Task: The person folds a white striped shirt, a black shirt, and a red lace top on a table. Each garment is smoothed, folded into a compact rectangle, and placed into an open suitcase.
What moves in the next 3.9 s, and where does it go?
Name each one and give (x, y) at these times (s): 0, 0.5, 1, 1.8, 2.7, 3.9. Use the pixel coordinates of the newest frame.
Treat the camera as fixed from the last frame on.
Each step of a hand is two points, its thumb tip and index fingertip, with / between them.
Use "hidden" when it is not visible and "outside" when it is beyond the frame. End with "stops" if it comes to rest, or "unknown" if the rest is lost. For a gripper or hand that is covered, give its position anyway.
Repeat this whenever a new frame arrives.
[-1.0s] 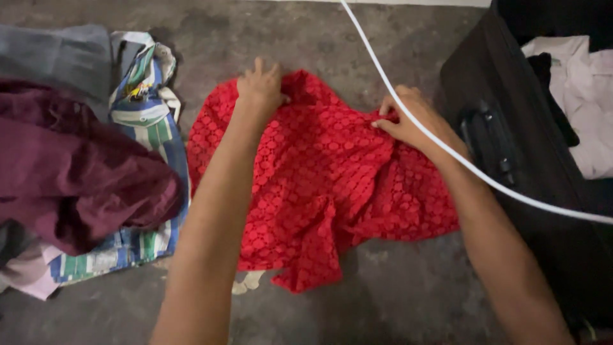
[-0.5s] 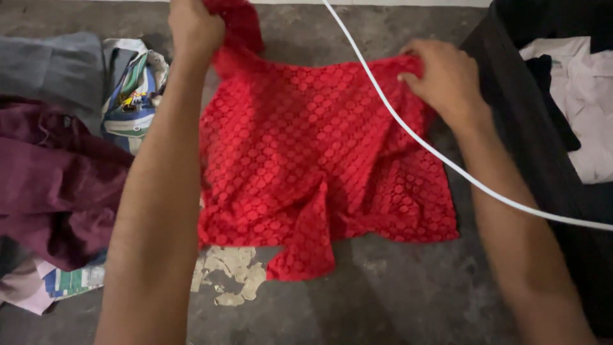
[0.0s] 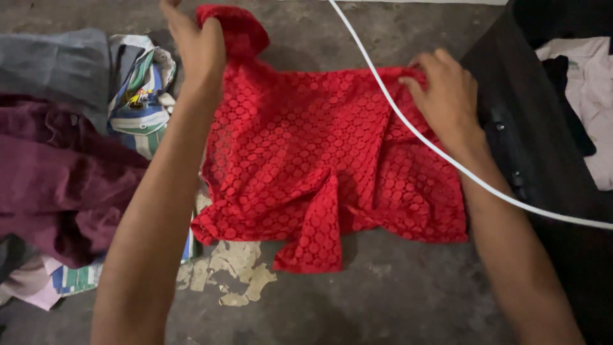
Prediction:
red lace top: (330, 158) (330, 179) (331, 173) (307, 148) (301, 162) (313, 144)
left hand: (208, 30)/outside (254, 168)/(239, 183) (257, 124)/(244, 110) (299, 148)/(296, 117) (277, 151)/(275, 122) (257, 87)/(255, 80)
right hand: (404, 82)/(417, 68) (424, 163)/(417, 147) (410, 115)/(416, 113) (343, 138)/(351, 102) (410, 140)/(400, 112) (414, 49)/(410, 36)

